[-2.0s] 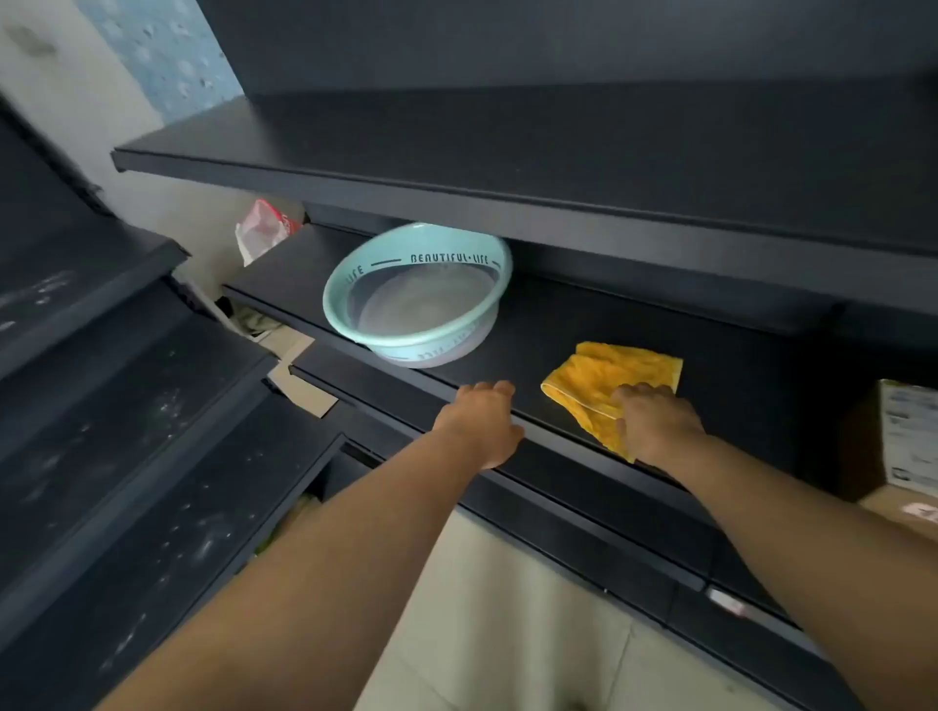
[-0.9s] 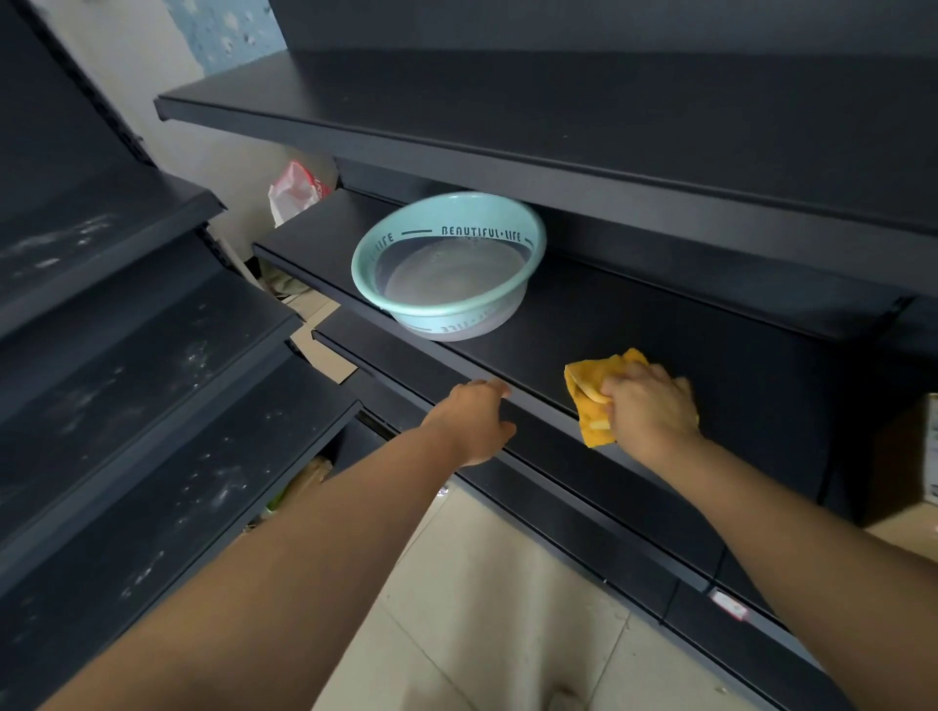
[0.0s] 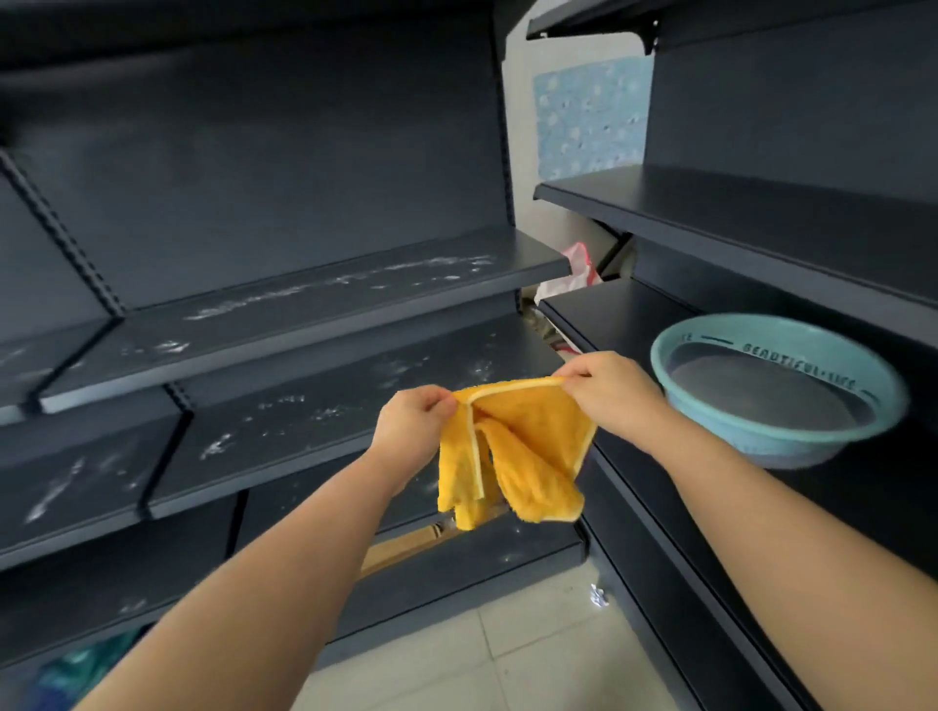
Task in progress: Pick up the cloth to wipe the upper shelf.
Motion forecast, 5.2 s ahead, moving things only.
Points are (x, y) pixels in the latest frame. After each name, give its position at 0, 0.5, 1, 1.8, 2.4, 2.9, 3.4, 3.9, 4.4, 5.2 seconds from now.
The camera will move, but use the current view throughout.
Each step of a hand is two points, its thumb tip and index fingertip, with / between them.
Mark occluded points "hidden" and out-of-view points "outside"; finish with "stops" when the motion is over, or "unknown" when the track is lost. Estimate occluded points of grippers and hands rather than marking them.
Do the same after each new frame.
yellow cloth: (514, 447) (378, 409) (377, 295) (453, 260) (427, 266) (465, 256) (503, 260) (461, 249) (499, 237) (454, 266)
left hand: (450, 394)/(463, 404) (356, 384)/(348, 386) (358, 245)/(374, 228) (426, 211)/(426, 236) (382, 250)/(378, 263) (394, 259)/(409, 249) (437, 258)/(441, 258) (417, 263)/(421, 266) (418, 262)/(420, 264) (333, 277)/(346, 270)
right hand: (570, 374)/(547, 376) (441, 313)/(429, 303) (453, 234)/(431, 224) (441, 239)/(453, 241) (404, 259)/(416, 251) (458, 253)/(443, 246) (495, 251)/(485, 243) (441, 247)/(440, 240) (497, 245)/(489, 244) (435, 262)/(430, 249)

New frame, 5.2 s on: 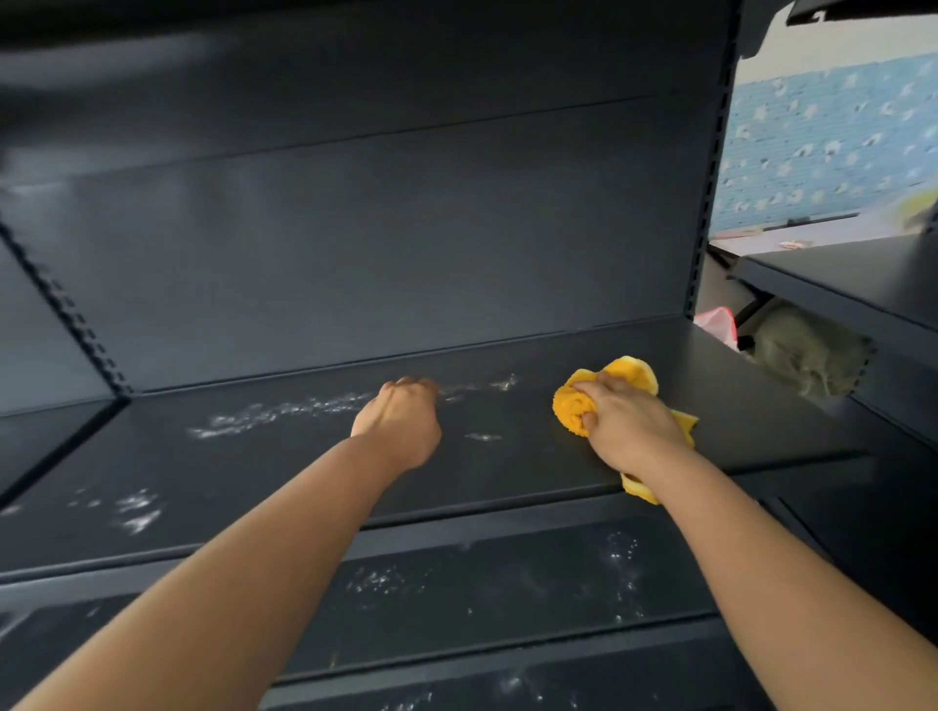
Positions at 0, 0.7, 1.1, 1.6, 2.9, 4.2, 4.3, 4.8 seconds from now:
yellow cloth: (619, 415) (412, 474) (418, 420) (497, 383) (440, 461) (348, 407) (311, 415) (190, 436)
left hand: (407, 415)/(430, 394) (294, 475)/(313, 465) (318, 453)/(350, 432) (394, 421)/(421, 407) (356, 430)/(369, 422) (378, 380)/(371, 383) (344, 388)/(337, 389) (218, 407)/(218, 409)
right hand: (584, 404)/(574, 373) (385, 466)/(376, 430) (396, 411)/(389, 397) (479, 377)/(469, 364) (419, 433)/(428, 391) (444, 395)/(435, 392) (413, 404)/(402, 395) (329, 421)/(333, 417)

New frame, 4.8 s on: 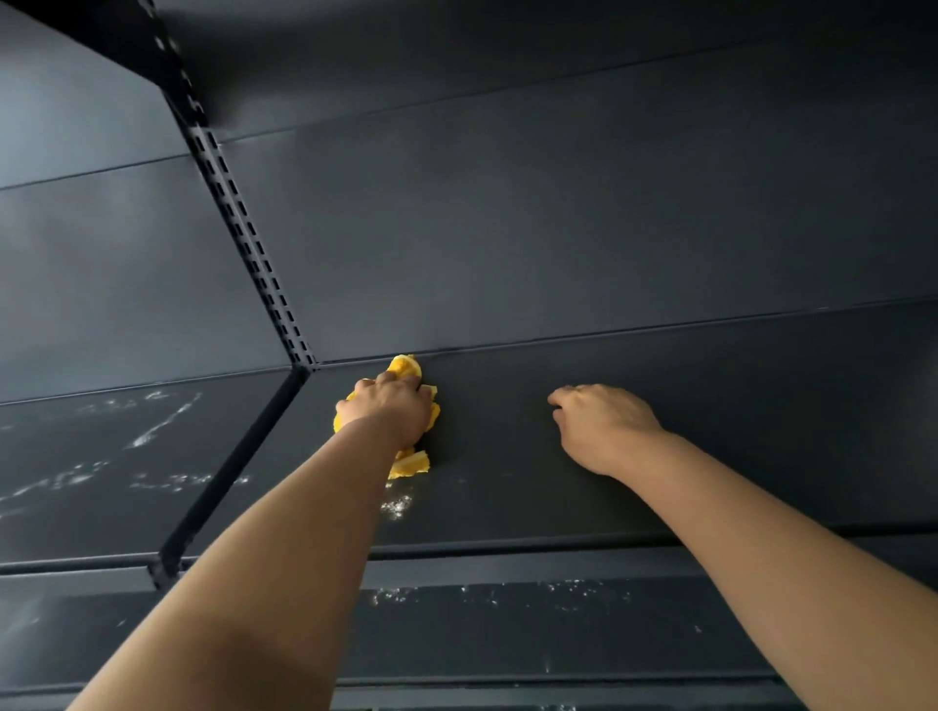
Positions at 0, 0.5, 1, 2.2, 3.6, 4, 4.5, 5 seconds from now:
yellow cloth: (394, 412) (450, 436) (662, 433) (628, 459) (290, 452) (370, 423) (564, 421) (707, 471)
left hand: (425, 383)/(413, 384) (489, 408)/(470, 412) (734, 432)/(691, 428) (576, 376)/(559, 359) (347, 429)/(345, 411) (426, 412)/(425, 388) (621, 411)/(609, 375) (757, 466)/(734, 413)
right hand: (564, 405)/(554, 400) (653, 412)/(604, 392) (815, 441)/(780, 428) (777, 466)/(724, 433) (439, 459)/(429, 446) (507, 438)/(489, 425) (829, 469)/(765, 424) (837, 452)/(798, 399)

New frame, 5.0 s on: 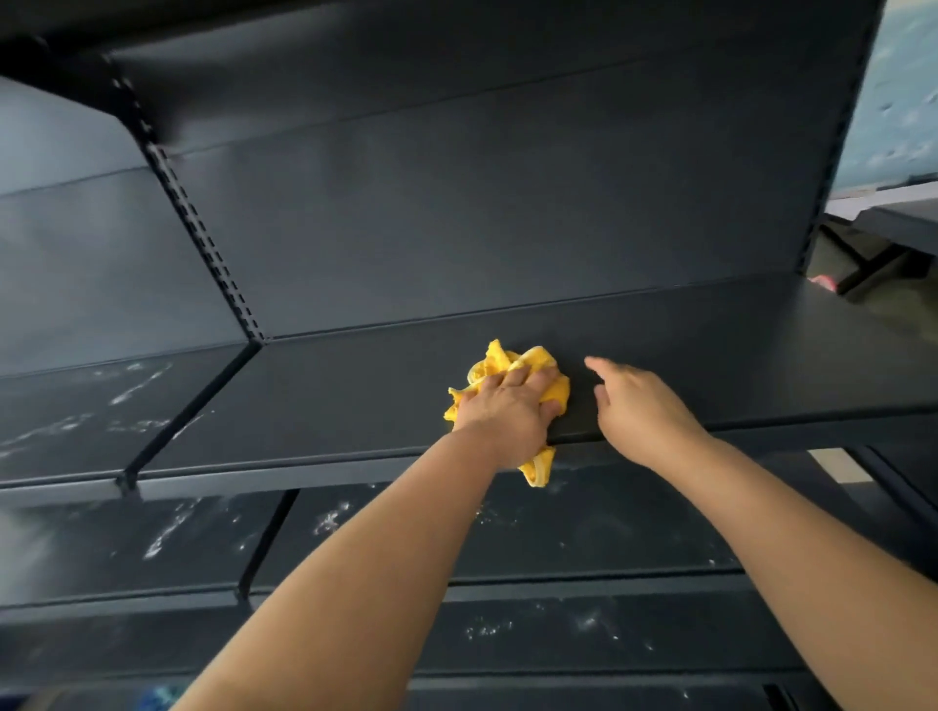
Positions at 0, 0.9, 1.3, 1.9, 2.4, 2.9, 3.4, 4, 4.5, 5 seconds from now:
yellow cloth: (510, 399) (210, 428) (232, 394) (259, 364) (319, 376) (307, 414) (246, 397) (251, 365) (205, 412) (120, 483)
left hand: (555, 398)/(553, 362) (259, 414)/(263, 391) (274, 384)/(281, 364) (297, 357)/(304, 342) (357, 374)/(370, 356) (349, 413)/(366, 386) (290, 392)/(299, 371) (281, 368)/(292, 346) (233, 426)/(252, 385) (168, 437)/(184, 446)
right hand: (600, 383)/(589, 348) (276, 417)/(283, 416) (307, 395)/(316, 379) (324, 388)/(321, 378) (411, 387)/(408, 377) (385, 406)/(381, 405) (301, 407)/(313, 396) (277, 389)/(302, 391) (271, 418)/(289, 405) (198, 482)/(222, 446)

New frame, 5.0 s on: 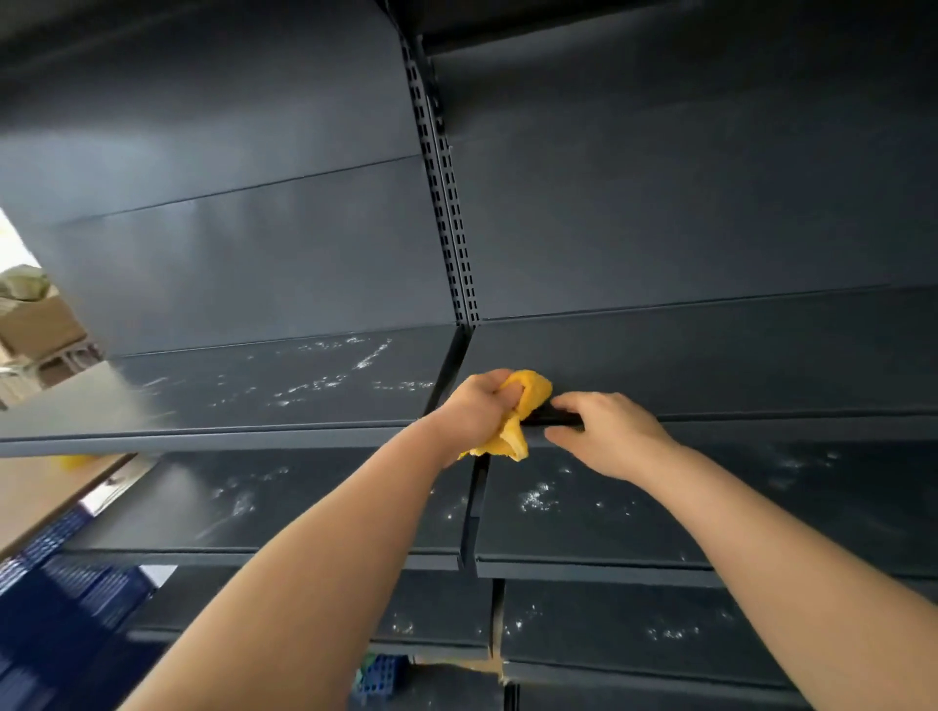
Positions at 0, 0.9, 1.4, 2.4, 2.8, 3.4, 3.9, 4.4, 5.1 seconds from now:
yellow cloth: (510, 413) (396, 416) (371, 386) (399, 358) (414, 338) (379, 343) (309, 350) (322, 357) (415, 338)
left hand: (521, 381)/(535, 390) (373, 380)/(384, 376) (318, 386)/(343, 387) (294, 377)/(318, 370) (291, 369)/(321, 354) (278, 361)/(303, 364) (228, 374)/(248, 371) (235, 366)/(252, 368) (261, 375)/(287, 372)
right hand: (546, 425)/(545, 398) (447, 378)/(445, 384) (429, 401)/(408, 390) (387, 364)/(405, 343) (393, 341)/(417, 322) (343, 346)/(369, 331) (276, 356)/(297, 343) (297, 360)/(317, 346) (392, 338)/(412, 327)

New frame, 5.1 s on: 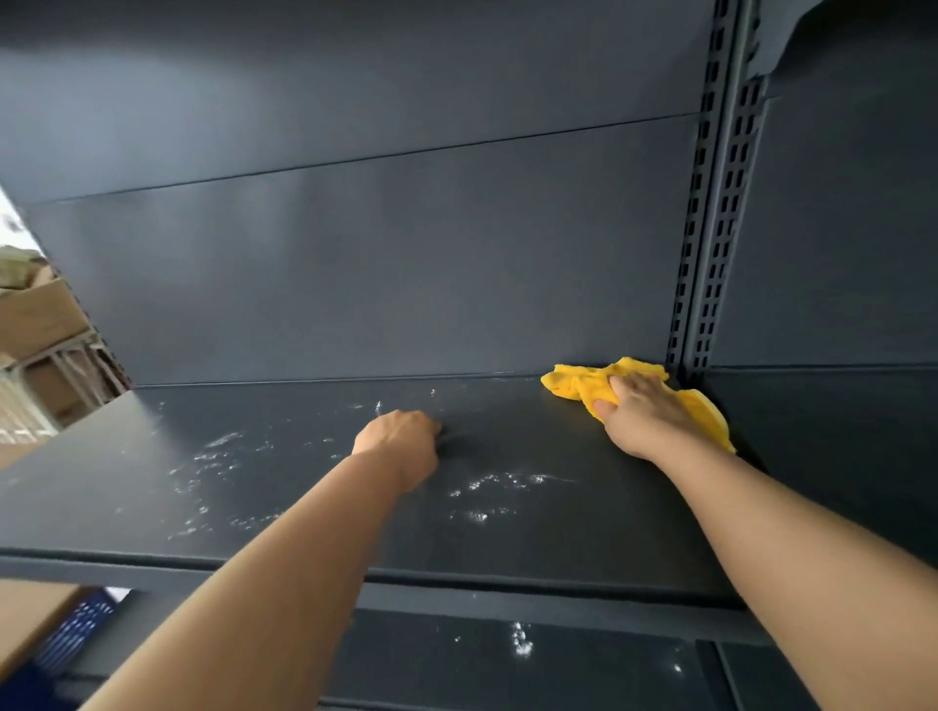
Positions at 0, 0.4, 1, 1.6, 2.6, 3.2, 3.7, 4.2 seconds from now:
yellow cloth: (633, 396) (551, 388) (451, 401) (476, 499) (472, 445) (596, 465) (415, 514) (296, 518)
left hand: (410, 449)/(436, 440) (383, 439)/(397, 438) (347, 419)/(343, 421) (356, 447)/(379, 443) (505, 447)/(503, 432) (640, 483)/(658, 464) (445, 538)/(470, 512) (319, 547)/(343, 500)
right hand: (601, 395)/(615, 375) (508, 390)/(521, 371) (423, 417)/(421, 392) (439, 528)/(434, 475) (677, 505)/(642, 483) (760, 481)/(717, 456) (517, 493)/(495, 465) (451, 524)/(434, 481)

